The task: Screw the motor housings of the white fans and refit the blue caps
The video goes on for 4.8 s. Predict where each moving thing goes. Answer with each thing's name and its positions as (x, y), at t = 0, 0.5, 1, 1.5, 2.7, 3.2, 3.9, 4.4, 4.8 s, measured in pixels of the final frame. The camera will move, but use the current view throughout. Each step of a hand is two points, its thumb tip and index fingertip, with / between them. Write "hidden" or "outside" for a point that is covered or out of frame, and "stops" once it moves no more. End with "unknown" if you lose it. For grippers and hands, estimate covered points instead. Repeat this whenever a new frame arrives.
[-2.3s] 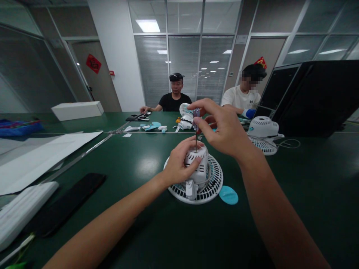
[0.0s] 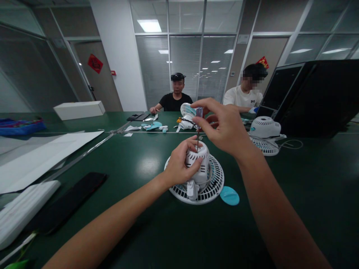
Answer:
screwdriver with clear purple handle: (199, 123) (202, 123) (201, 124) (200, 127) (192, 129) (192, 129) (189, 128) (198, 126) (206, 122)
left hand: (201, 160)/(196, 154) (201, 160)/(197, 154) (202, 149)/(199, 155) (199, 150)/(203, 155) (200, 150)/(201, 158) (199, 150)/(204, 155) (200, 150)/(205, 156) (199, 151)/(204, 151) (198, 151)/(199, 151)
right hand: (194, 118)/(189, 109) (198, 118)/(195, 108) (192, 118)/(190, 107) (192, 115)/(193, 115) (195, 124)/(180, 111) (188, 122)/(185, 114) (187, 125)/(181, 106) (189, 125)/(183, 108) (198, 115)/(204, 112)

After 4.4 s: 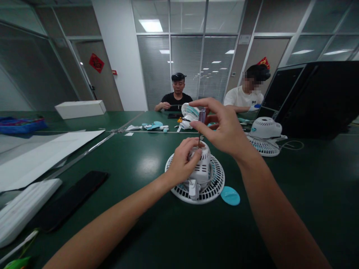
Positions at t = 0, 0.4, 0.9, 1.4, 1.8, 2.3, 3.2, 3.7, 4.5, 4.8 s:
screwdriver with clear purple handle: (201, 125) (209, 121) (227, 111) (246, 159) (253, 189) (252, 188) (251, 184) stops
round blue cap: (231, 196) (231, 196) (231, 196) (231, 196) (231, 196) (230, 196) (205, 127) (197, 141) (195, 144) (195, 144)
left hand: (201, 150)/(206, 151) (200, 151)/(201, 150) (200, 151)/(199, 157) (201, 153)/(198, 158) (201, 152)/(198, 158) (200, 151)/(197, 158) (200, 150)/(192, 138) stops
right hand: (191, 124)/(186, 107) (200, 115)/(206, 111) (217, 101)/(231, 99) (235, 149)/(239, 144) (237, 177)/(238, 174) (226, 207)/(224, 192) (199, 135)/(200, 128) (196, 146)/(195, 138) (197, 145)/(191, 141) (198, 144)/(192, 140)

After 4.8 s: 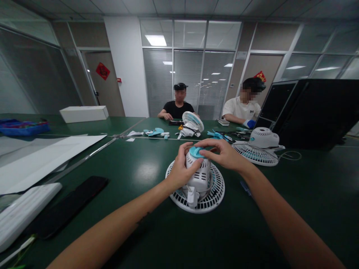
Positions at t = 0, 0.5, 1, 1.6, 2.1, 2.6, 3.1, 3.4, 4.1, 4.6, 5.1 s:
left hand: (203, 160)/(193, 145) (205, 164)/(195, 145) (205, 164)/(195, 145) (205, 163)/(201, 149) (203, 161)/(199, 148) (201, 154)/(204, 148) (198, 153)/(205, 145) (202, 154)/(202, 149) (200, 153)/(207, 148) (202, 156)/(201, 142) (197, 154)/(204, 142)
right hand: (199, 152)/(193, 148) (200, 148)/(199, 147) (198, 151)/(197, 151) (197, 152)/(201, 153) (194, 146)/(207, 155) (198, 165)/(202, 154) (197, 164)/(203, 153) (196, 165)/(201, 153) stops

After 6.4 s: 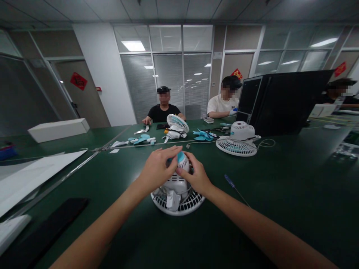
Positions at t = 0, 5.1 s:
left hand: (177, 157)/(184, 147) (165, 169)/(168, 167)
right hand: (175, 169)/(179, 153) (276, 157)/(282, 148)

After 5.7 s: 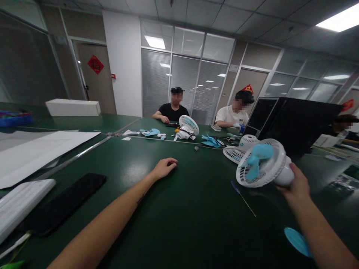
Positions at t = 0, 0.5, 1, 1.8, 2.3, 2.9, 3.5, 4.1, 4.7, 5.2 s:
white fan with round grille: hidden hidden (210, 198) (194, 210) stops
round blue cap: (297, 241) (297, 241) (297, 241) (297, 241) (297, 241) (297, 241) (281, 249) (248, 222) stops
small metal screw: hidden hidden hidden hidden hidden hidden hidden (236, 193) (236, 193) (238, 184)

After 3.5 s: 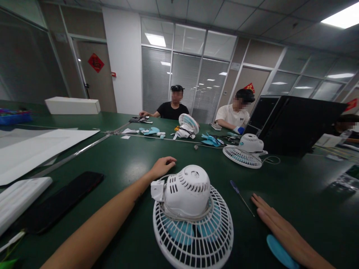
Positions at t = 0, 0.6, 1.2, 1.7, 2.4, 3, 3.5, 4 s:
white fan with round grille: (191, 209) (191, 209) (191, 209) (191, 209) (190, 215) (192, 217) (194, 220) (195, 217)
round blue cap: (280, 251) (247, 222) stops
small metal screw: hidden (235, 192) (235, 192) (237, 184) (243, 177) hidden hidden hidden
left hand: (175, 164)/(177, 163) (175, 163)/(177, 162) (175, 164)/(177, 162) (176, 161)/(178, 160) (201, 202)/(204, 169) (207, 211)/(202, 187) (217, 213)/(195, 183) (219, 215)/(192, 187)
right hand: (260, 209)/(252, 198) (243, 188)/(232, 185) (232, 192)/(231, 185) (236, 184)/(236, 184) (243, 178)/(243, 176) (200, 179)/(191, 175) (208, 187)/(198, 180) (210, 189)/(201, 192)

